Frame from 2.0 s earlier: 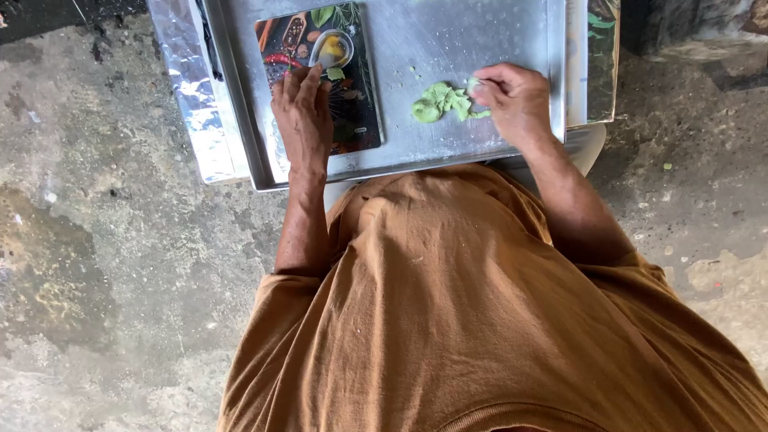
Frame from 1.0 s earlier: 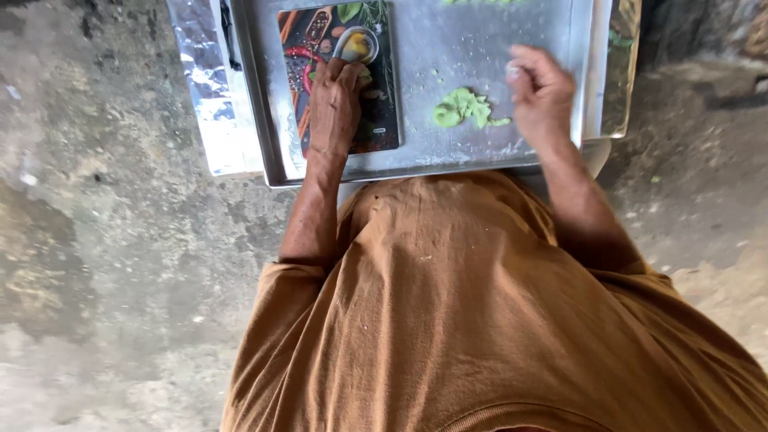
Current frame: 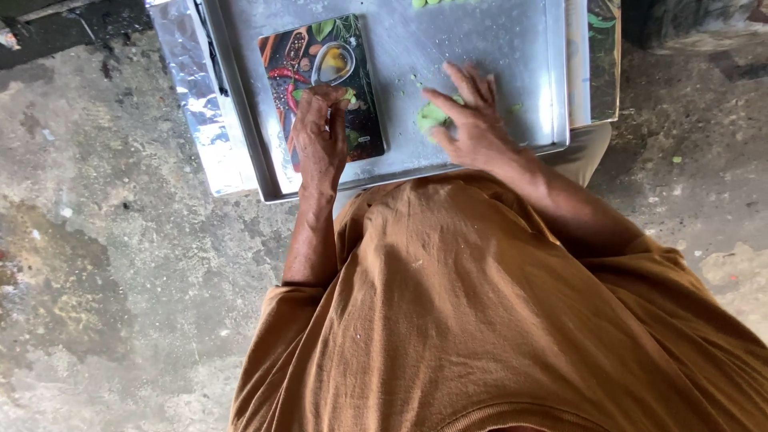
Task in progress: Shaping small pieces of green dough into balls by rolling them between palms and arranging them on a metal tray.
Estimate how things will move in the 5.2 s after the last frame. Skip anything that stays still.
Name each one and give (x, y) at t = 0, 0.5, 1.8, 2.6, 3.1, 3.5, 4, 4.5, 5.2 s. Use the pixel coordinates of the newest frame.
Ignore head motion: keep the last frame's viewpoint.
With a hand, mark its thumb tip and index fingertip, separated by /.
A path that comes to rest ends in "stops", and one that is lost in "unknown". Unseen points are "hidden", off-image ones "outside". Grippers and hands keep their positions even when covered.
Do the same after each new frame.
small piece of green dough: (349, 95) (363, 104) (415, 123) (407, 118) (404, 126) (413, 125) (422, 133) (419, 120) (407, 122)
large lump of green dough: (436, 114) (435, 115) (421, 150) stops
left hand: (341, 100)/(342, 93) (357, 106)/(358, 93) (408, 116)/(415, 116) (409, 119)/(402, 120) (401, 133)/(392, 102) (413, 121)/(411, 126) (421, 123)/(429, 135) (418, 121)/(407, 116) (412, 127)/(413, 120)
right hand: (432, 124)/(424, 92) (441, 118)/(421, 114) (418, 124)/(423, 131) (415, 121)/(416, 115) (408, 123)/(417, 110) (413, 129)/(417, 119) (424, 134)/(425, 129) (422, 127)/(423, 122) (410, 120)/(420, 115)

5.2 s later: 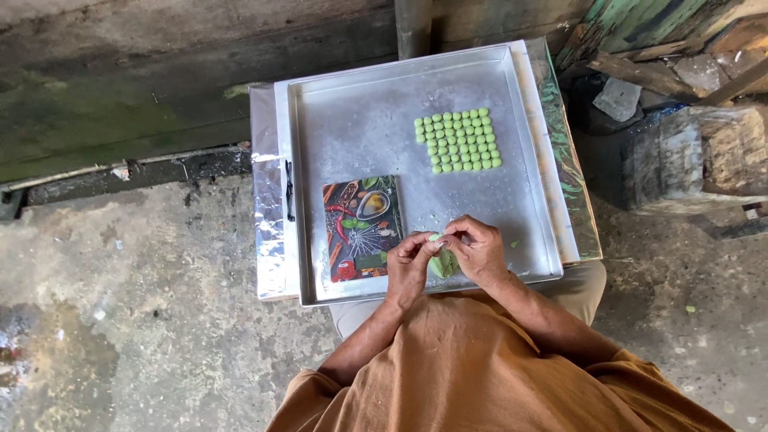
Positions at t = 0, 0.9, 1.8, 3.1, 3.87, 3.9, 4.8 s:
left hand: (438, 242)/(439, 238) (438, 235)/(441, 250) (451, 236)/(451, 249) (434, 242)/(437, 246) (437, 238)/(439, 250) (438, 239)/(439, 252) (440, 237)/(437, 233)
right hand: (437, 237)/(444, 234) (447, 235)/(441, 234) (451, 236)/(454, 235) (436, 240)/(441, 236) (443, 244)/(435, 236) (444, 243)/(437, 237) (454, 230)/(453, 225)

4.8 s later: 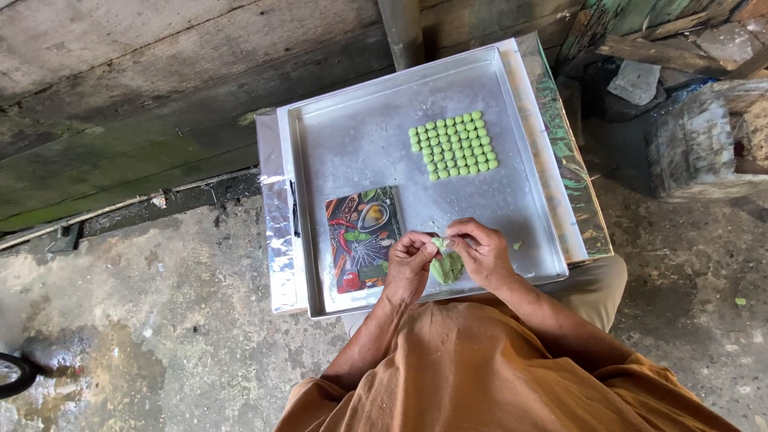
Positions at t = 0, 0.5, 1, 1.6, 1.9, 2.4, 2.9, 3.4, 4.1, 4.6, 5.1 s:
small piece of green dough: (438, 242) (439, 246) (436, 247) (430, 259) (434, 250) (436, 249) (441, 252) (439, 250) (433, 249) (431, 249) (435, 242)
left hand: (437, 245)/(434, 241) (436, 241)/(441, 240) (432, 245)/(436, 239) (427, 256)/(428, 255) (425, 246)/(430, 252) (429, 246)/(433, 246) (434, 247)/(442, 244) (434, 250)/(435, 242) (430, 249)/(434, 241) (429, 247)/(431, 250) (430, 241)/(431, 239)
right hand: (447, 237)/(446, 232) (444, 241)/(442, 236) (442, 240)/(440, 237) (434, 251)/(432, 238) (440, 245)/(438, 242) (441, 247)/(443, 246) (448, 242)/(447, 246) (445, 245)/(444, 246) (436, 243)/(439, 240) (431, 247)/(431, 241) (440, 241)/(441, 236)

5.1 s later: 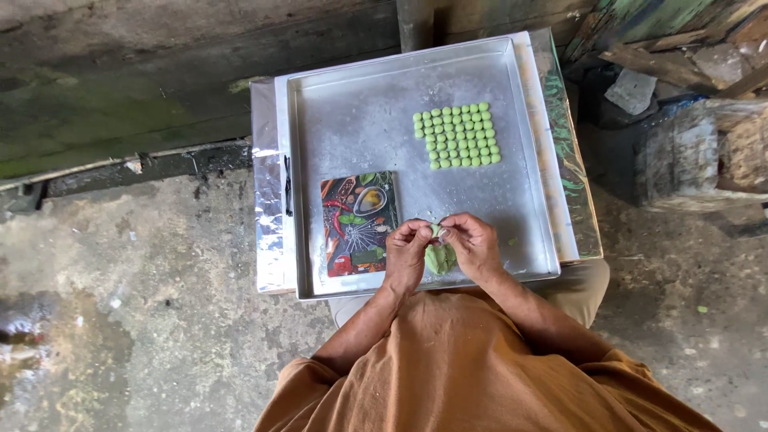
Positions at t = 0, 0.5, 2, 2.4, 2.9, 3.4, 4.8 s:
left hand: (431, 228)/(432, 226) (436, 227)/(440, 228) (431, 229)/(434, 226) (426, 226)/(430, 226) (429, 227)/(437, 237) (442, 234)/(444, 228) (440, 237)/(444, 242)

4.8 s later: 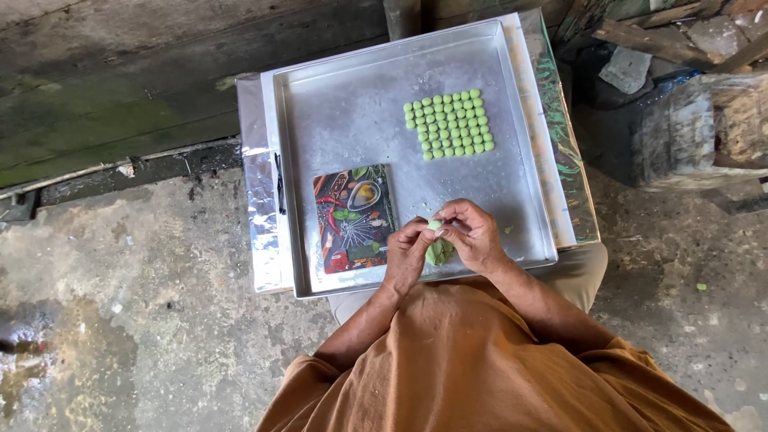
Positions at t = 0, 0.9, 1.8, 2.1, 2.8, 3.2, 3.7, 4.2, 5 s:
small piece of green dough: (434, 224) (427, 226) (429, 232) (429, 226) (433, 227) (434, 187) (430, 192) (438, 197) (439, 209)
left hand: (435, 229)/(440, 234) (418, 220)/(428, 230) (426, 225)/(431, 225) (426, 226)/(431, 227) (430, 223)/(433, 229) (431, 193)/(437, 189) (417, 196)/(426, 187) (429, 193)/(438, 187) (432, 206)/(440, 200)
right hand: (436, 227)/(443, 214) (423, 233)/(423, 217) (430, 233)/(428, 224) (434, 224)/(432, 219) (438, 226)/(439, 218) (444, 179)/(434, 181) (434, 191)/(441, 175) (436, 196)/(435, 197) (444, 209)/(441, 205)

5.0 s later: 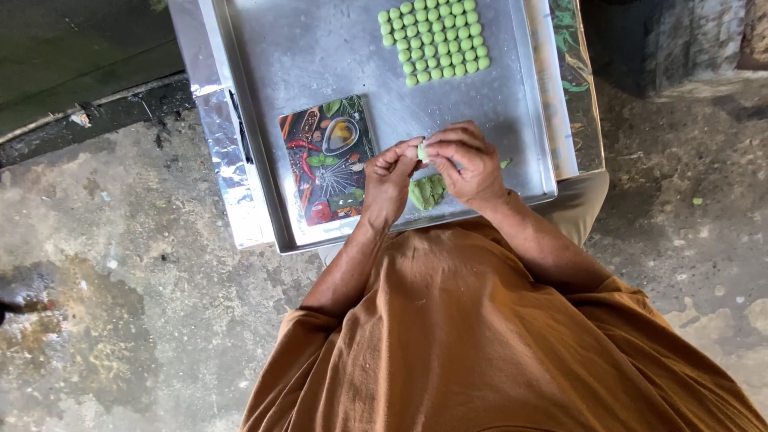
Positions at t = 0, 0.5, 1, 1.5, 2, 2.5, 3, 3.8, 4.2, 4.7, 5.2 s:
small piece of green dough: (422, 151) (421, 154) (408, 159) (412, 159) (420, 158) (427, 159) (425, 151) (419, 160) (401, 158) (407, 166) (412, 163)
left hand: (415, 147)/(424, 140) (409, 148)/(415, 149) (394, 155)/(409, 168) (400, 163)/(415, 164) (409, 160)/(412, 156) (417, 153)/(430, 162) (421, 154)/(417, 141) (411, 158)/(404, 132) (393, 153)/(401, 153) (400, 161)/(412, 164) (407, 164)/(408, 152)
right hand: (428, 152)/(425, 147) (428, 150)/(427, 146) (410, 161)/(417, 151) (414, 157)/(418, 151) (422, 158)/(426, 150) (421, 163)/(425, 150) (430, 147)/(429, 139) (426, 150)/(429, 145) (398, 166)/(402, 153) (403, 170)/(407, 157) (411, 167)/(413, 153)

